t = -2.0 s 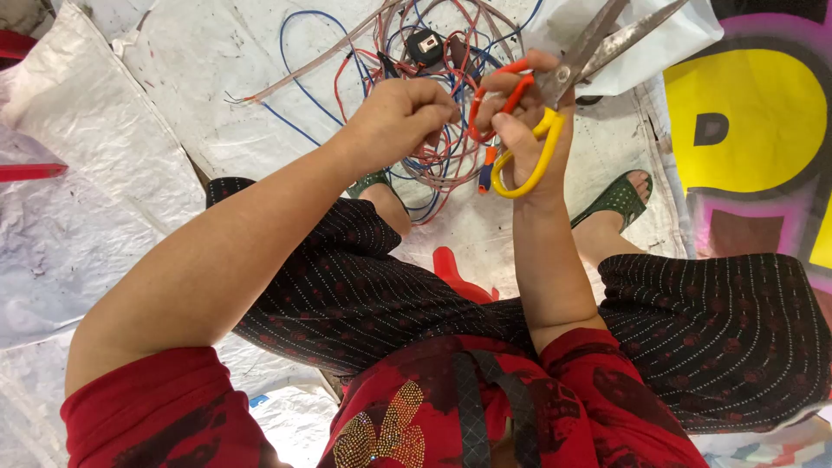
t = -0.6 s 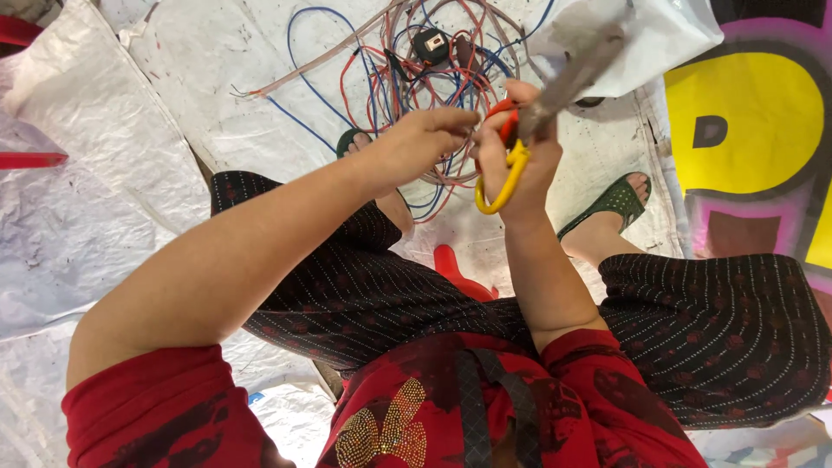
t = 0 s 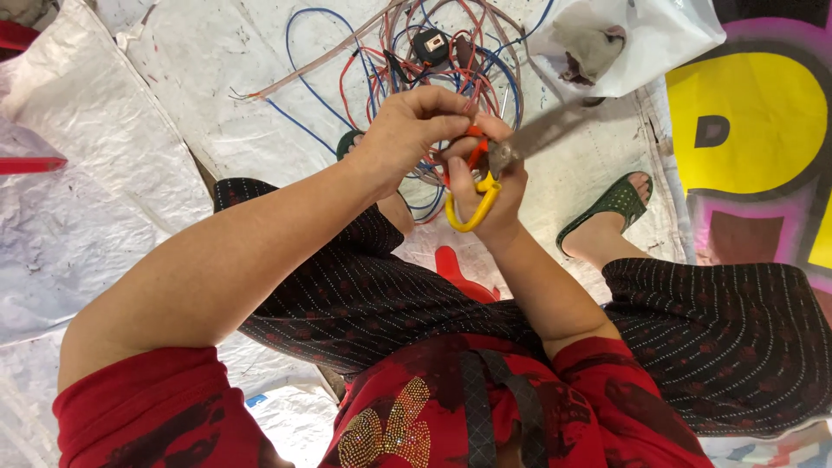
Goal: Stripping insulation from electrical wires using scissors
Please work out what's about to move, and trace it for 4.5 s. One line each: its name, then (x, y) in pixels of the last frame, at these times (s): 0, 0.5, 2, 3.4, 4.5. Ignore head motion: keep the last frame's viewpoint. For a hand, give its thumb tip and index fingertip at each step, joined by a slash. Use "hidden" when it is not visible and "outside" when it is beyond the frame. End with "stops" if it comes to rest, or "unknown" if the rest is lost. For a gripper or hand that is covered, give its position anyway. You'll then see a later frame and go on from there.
scissors with red and yellow handles: (499, 156) (575, 71) (628, 136) (623, 138) (681, 117)
left hand: (461, 127)/(470, 113) (528, 78)/(540, 69) (568, 123)/(581, 119) (580, 125)/(594, 117) (606, 148)/(622, 119)
right hand: (455, 164)/(480, 120) (559, 132)/(598, 47) (630, 169)/(652, 101) (598, 189)/(645, 109) (636, 150)/(669, 94)

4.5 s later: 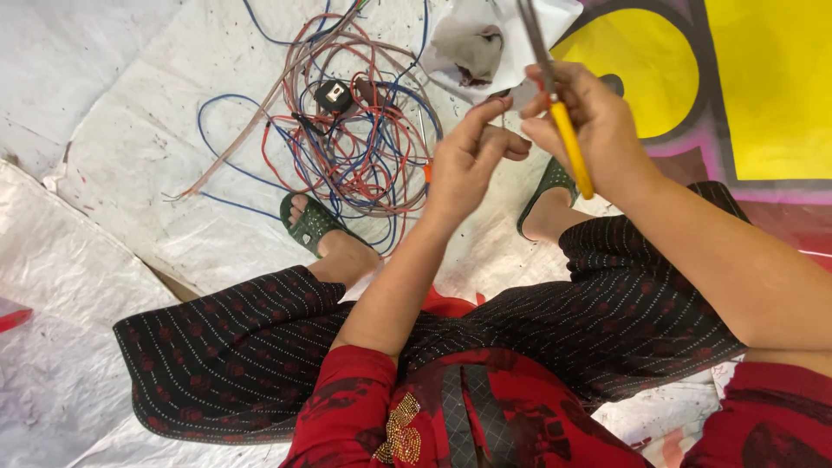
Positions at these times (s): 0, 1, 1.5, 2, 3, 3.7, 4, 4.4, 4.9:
scissors with red and yellow handles: (551, 88) (557, 100) (518, 90) (502, 99) (505, 95) (497, 106) (497, 107) (499, 99) (501, 100)
short piece of red wire: (503, 120) (536, 154) (453, 86) (448, 85) (452, 90) (456, 92) (456, 94) (455, 84) (456, 84)
left hand: (503, 136)/(507, 104) (526, 166)/(532, 164) (452, 109)/(456, 98) (451, 109)/(451, 82) (447, 108)/(450, 94) (459, 114)/(455, 118) (458, 114)/(454, 122) (449, 110)/(458, 95) (457, 117)/(457, 76)
right hand: (526, 131)/(531, 71) (583, 145)/(549, 70) (548, 145)/(527, 56) (523, 143)/(502, 84) (516, 144)/(510, 74) (518, 159)/(501, 87) (516, 161)/(500, 90) (516, 156)/(507, 80) (508, 159)/(508, 75)

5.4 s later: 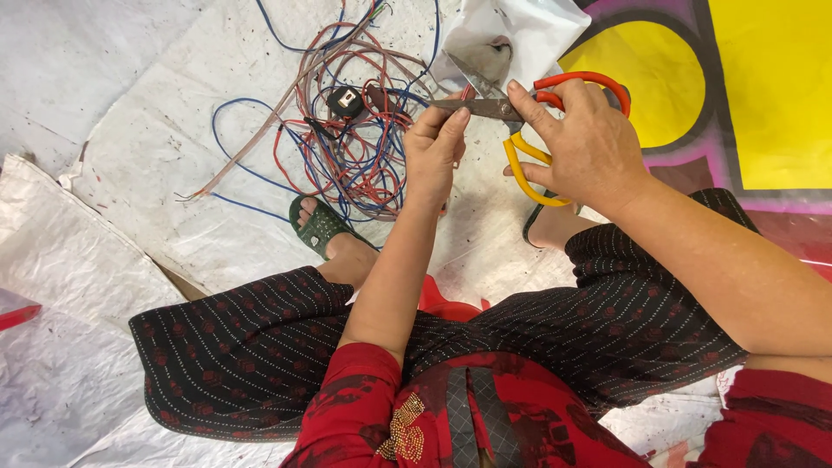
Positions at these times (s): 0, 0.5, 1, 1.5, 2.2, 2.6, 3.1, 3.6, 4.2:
scissors with red and yellow handles: (504, 109) (505, 109) (505, 111) (505, 111) (497, 115) (502, 111) (499, 114) (496, 117) (523, 85)
left hand: (462, 115)/(465, 99) (459, 115)/(463, 120) (461, 120)/(462, 92) (473, 122)/(471, 102) (462, 120)/(461, 124) (472, 123)/(467, 98) (467, 120)/(464, 127) (464, 120)/(459, 134) (467, 117)/(469, 98)
right hand: (518, 163)/(512, 87) (508, 172)/(510, 87) (517, 164)/(518, 81) (501, 179)/(515, 89) (503, 177)/(509, 93) (504, 176)/(519, 76) (498, 186)/(510, 87) (500, 182)/(509, 88) (518, 150)/(539, 50)

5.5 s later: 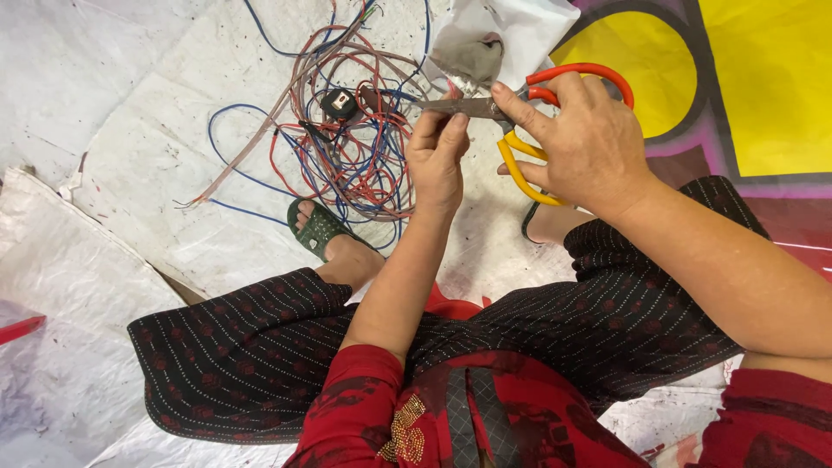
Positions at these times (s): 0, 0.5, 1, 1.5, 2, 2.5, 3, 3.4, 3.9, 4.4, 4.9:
scissors with red and yellow handles: (495, 109) (495, 110) (528, 75) (498, 115) (505, 120) (494, 114) stops
short piece of red wire: (455, 96) (453, 98) (455, 95) (466, 100) (472, 123) (460, 127) (458, 101) stops
left hand: (461, 121)/(459, 106) (458, 123)/(457, 130) (452, 112)/(457, 96) (466, 121)/(462, 117) (468, 125)/(479, 119) (457, 116)/(459, 108) (463, 119)/(461, 102) (468, 121)/(465, 117) (471, 122)/(465, 121) (456, 115)/(457, 88) (464, 120)/(459, 97)
right hand: (507, 160)/(496, 86) (509, 159)/(496, 88) (506, 146)/(538, 49) (497, 180)/(509, 99) (528, 175)/(507, 111) (503, 185)/(501, 99) (500, 159)/(506, 82) (503, 164)/(509, 92) (504, 163)/(512, 90) (499, 172)/(515, 71) (499, 172)/(512, 74)

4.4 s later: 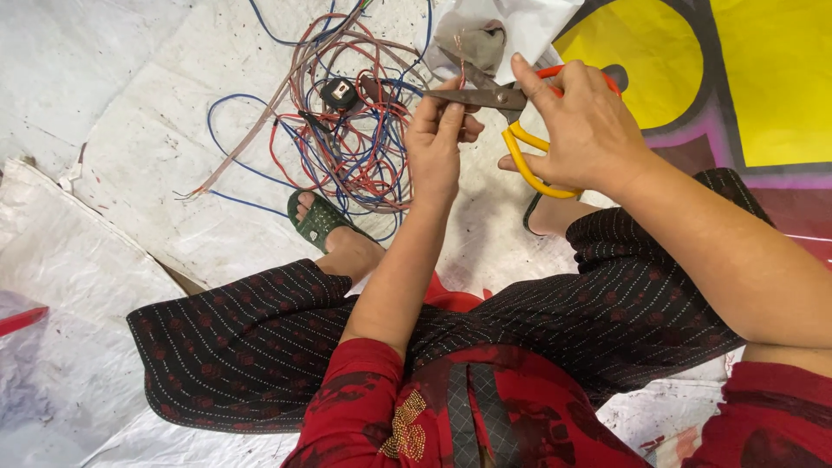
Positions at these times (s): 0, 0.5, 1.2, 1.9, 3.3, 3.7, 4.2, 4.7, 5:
scissors with red and yellow handles: (502, 99) (502, 102) (532, 71) (495, 100) (493, 98) (491, 99) (522, 53) (495, 89) (490, 94)
short piece of red wire: (462, 86) (462, 89) (456, 89) (454, 84) (452, 83) (451, 83) (450, 84) (455, 79) (442, 82)
left hand: (457, 107)/(458, 80) (465, 112)/(460, 88) (450, 104)/(456, 86) (457, 103)/(456, 83) (456, 102)/(456, 86) (449, 103)/(447, 117) (445, 99)/(453, 77) (453, 109)/(459, 98) (457, 105)/(453, 84)
right hand: (501, 165)/(517, 61) (501, 164)/(514, 64) (513, 133)/(550, 42) (496, 162)/(506, 71) (493, 174)/(503, 72) (489, 171)/(500, 71) (505, 129)/(536, 23) (503, 147)/(501, 63) (498, 160)/(497, 68)

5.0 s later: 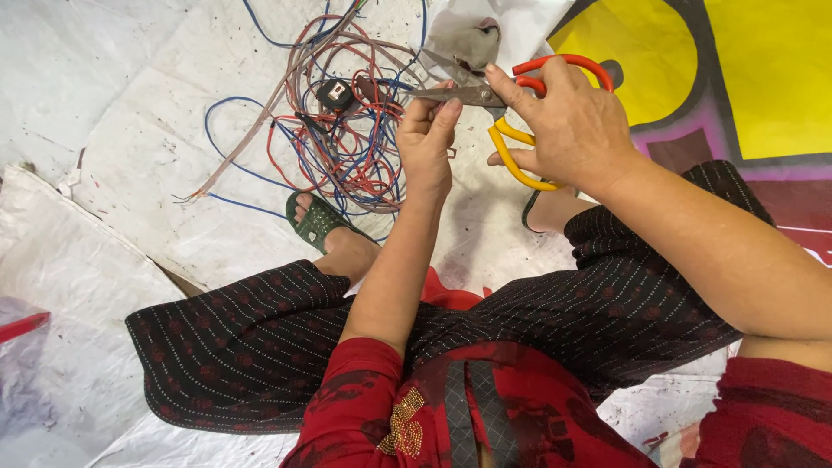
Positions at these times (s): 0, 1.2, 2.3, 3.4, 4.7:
scissors with red and yellow handles: (486, 96) (436, 104) (423, 117) (458, 164) (453, 154)
short piece of red wire: (439, 84) (404, 92) (395, 104) (434, 121) (460, 109)
left hand: (454, 107)/(450, 86) (407, 103)/(405, 89) (402, 108)/(401, 107) (429, 128)/(431, 122) (450, 114)/(455, 113)
right hand: (495, 161)/(493, 70) (444, 156)/(452, 95) (427, 154)/(431, 105) (471, 186)/(473, 168) (470, 110)/(472, 107)

